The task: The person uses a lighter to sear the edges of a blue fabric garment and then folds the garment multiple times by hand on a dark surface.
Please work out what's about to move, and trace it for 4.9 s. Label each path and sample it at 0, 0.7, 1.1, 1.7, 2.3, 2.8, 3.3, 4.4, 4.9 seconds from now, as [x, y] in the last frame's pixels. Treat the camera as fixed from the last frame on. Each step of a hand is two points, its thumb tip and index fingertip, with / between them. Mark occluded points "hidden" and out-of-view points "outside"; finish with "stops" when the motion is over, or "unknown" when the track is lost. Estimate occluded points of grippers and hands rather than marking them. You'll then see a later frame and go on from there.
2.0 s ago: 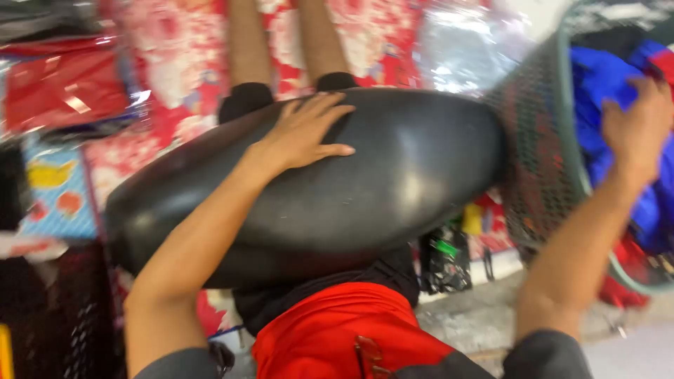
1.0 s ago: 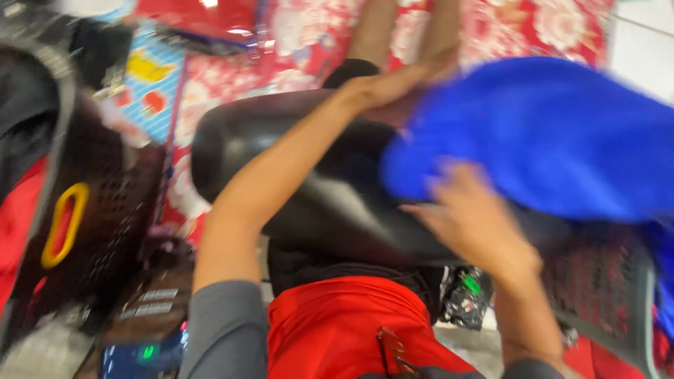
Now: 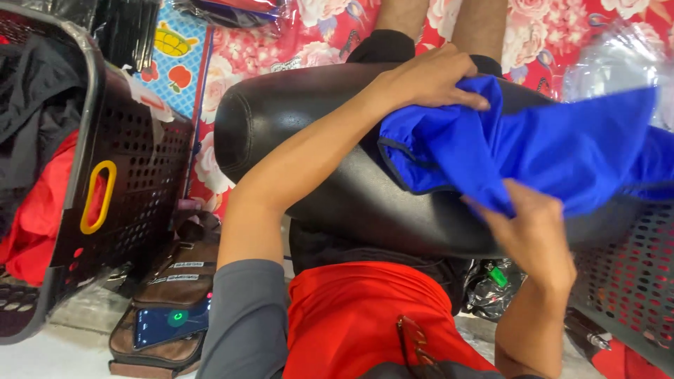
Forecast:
blue fabric cover with black elastic edge: [527, 147] [525, 174] [523, 172] [519, 165] [519, 169] [516, 162] [510, 161] [539, 167] [497, 180]
left hand: [482, 103]/[453, 89] [472, 106]/[461, 86] [478, 42]/[453, 58] [366, 148]/[385, 126] [372, 169]/[385, 141] [382, 175]/[385, 160] [380, 166]/[384, 166] [381, 177]/[385, 169] [372, 184]/[372, 182]
right hand: [485, 207]/[493, 187] [418, 179]/[426, 148] [441, 176]/[444, 158] [444, 171]/[451, 164] [390, 199]/[403, 164] [395, 174]/[395, 174] [396, 174]/[390, 179] [559, 232]/[592, 234] [586, 319]/[597, 310]

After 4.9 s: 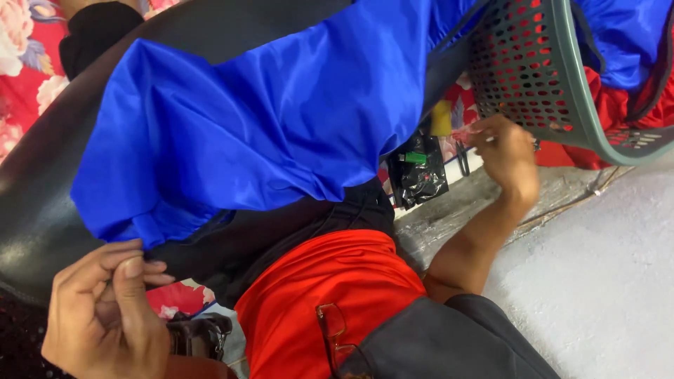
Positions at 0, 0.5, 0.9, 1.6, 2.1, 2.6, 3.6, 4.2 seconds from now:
blue fabric cover with black elastic edge: [269, 121] [313, 94] [296, 85] [306, 71] stops
green lighter: [414, 158] [422, 158] [431, 158] [189, 263] [181, 254] [170, 257] [182, 275] [452, 134]
left hand: [130, 257]/[123, 260] [124, 252]/[125, 245] [109, 260]/[112, 247] [137, 238]/[149, 228] [145, 231]/[156, 225] [147, 229]/[158, 223] [142, 227]/[157, 223] [16, 299]/[28, 288]
right hand: [473, 143]/[475, 128] [409, 158]/[407, 140] [434, 146]/[436, 133] [207, 220]/[206, 255] [203, 202]/[212, 244] [205, 200]/[199, 238] [222, 217]/[211, 247] [480, 97]/[475, 98]

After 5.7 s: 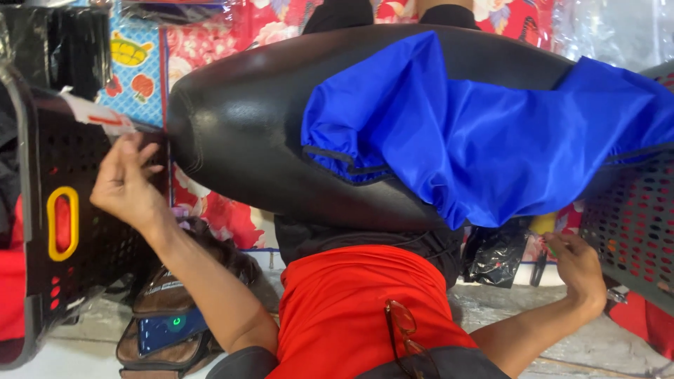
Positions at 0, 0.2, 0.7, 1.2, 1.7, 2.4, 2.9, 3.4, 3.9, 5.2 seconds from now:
blue fabric cover with black elastic edge: [479, 135] [479, 135] [471, 130] [472, 131] [456, 130] [456, 132] [455, 130] [456, 130] [465, 131] [471, 133]
green lighter: hidden [543, 253] [508, 235] stops
left hand: [129, 144]/[123, 136] [152, 146]/[107, 122] [335, 169]/[328, 158] [322, 150]/[323, 150] [286, 164]/[284, 161] [292, 159]/[289, 157] [303, 162]/[297, 155] [334, 175]/[307, 159] [170, 151]/[157, 143] [346, 153]/[331, 111]
right hand: [549, 239]/[551, 238] [537, 239]/[541, 238] [560, 222]/[570, 225] [351, 180]/[369, 163] [394, 161]/[384, 168] [392, 174]/[385, 170] [354, 169]/[353, 150] [365, 157]/[358, 147] [374, 135]/[371, 127] [383, 146]/[374, 146]

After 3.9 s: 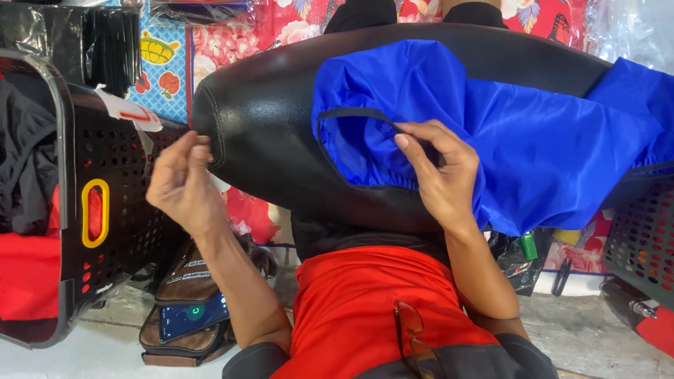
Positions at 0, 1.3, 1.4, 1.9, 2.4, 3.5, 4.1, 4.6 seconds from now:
blue fabric cover with black elastic edge: [490, 137] [496, 141] [492, 140] [488, 142] [478, 140] [477, 141] [476, 133] [466, 132]
left hand: [200, 143]/[188, 136] [370, 153]/[358, 110] [382, 143]/[388, 117] [344, 148]/[338, 152] [355, 186]/[347, 153] [318, 168]/[306, 180] [295, 147]/[298, 158] [384, 153]/[396, 148]
right hand: [397, 136]/[395, 129] [405, 147]/[396, 147] [408, 155]/[399, 154] [422, 191]/[421, 173] [444, 173]/[437, 170] [461, 181]/[455, 196] [481, 182]/[472, 195] [474, 196]/[485, 214]

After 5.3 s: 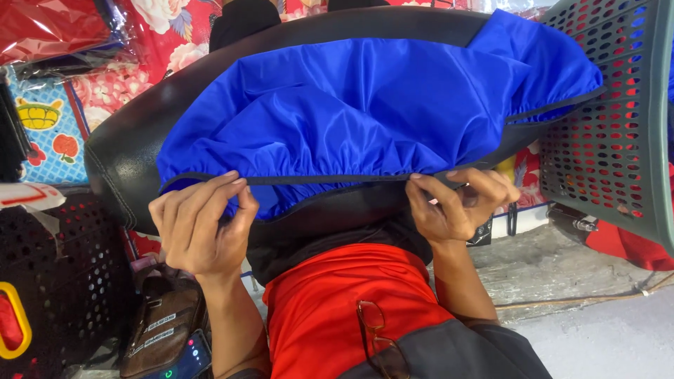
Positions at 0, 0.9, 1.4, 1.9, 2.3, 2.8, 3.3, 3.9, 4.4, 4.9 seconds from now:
blue fabric cover with black elastic edge: [374, 111] [371, 113] [369, 112] [375, 120] [374, 118] [369, 115] [356, 115] [360, 118] [371, 120] [366, 120]
left hand: [240, 173]/[245, 184] [198, 178]/[199, 185] [270, 185]/[272, 184] [208, 174]/[220, 203] [214, 174]/[225, 199] [268, 202]/[264, 188] [316, 181]/[327, 181] [277, 176]/[291, 186] [203, 200]/[246, 194] [205, 188]/[248, 192]
right hand: [407, 169]/[415, 179] [407, 164]/[418, 171] [393, 168]/[388, 161] [439, 147]/[442, 177] [433, 147]/[434, 176] [369, 197]/[365, 186] [407, 179]/[413, 174] [415, 150]/[405, 160] [444, 166]/[431, 168] [439, 162]/[431, 168]

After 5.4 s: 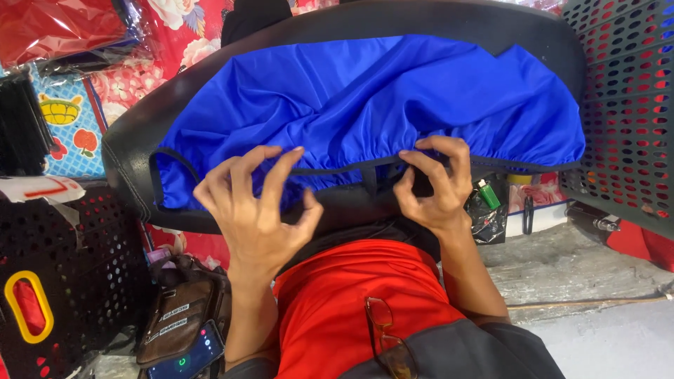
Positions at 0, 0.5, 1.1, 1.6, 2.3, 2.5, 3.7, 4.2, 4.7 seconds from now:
blue fabric cover with black elastic edge: [369, 111] [368, 110] [363, 111] [366, 111] [363, 108] [360, 106] [360, 116] [359, 115] [350, 115]
left hand: [307, 189]/[299, 148] [345, 163]/[351, 163] [364, 164]/[346, 172] [361, 144]/[331, 181] [356, 142]/[330, 181] [353, 151]/[335, 179] [352, 171]/[348, 191] [344, 177]/[352, 185] [339, 191]/[343, 181]
right hand: [408, 167]/[405, 152] [381, 166]/[379, 165] [379, 165]/[375, 169] [380, 170]/[374, 165] [387, 146]/[381, 156] [388, 146]/[382, 153] [368, 181]/[372, 167] [377, 167]/[379, 161] [378, 169]/[379, 169]

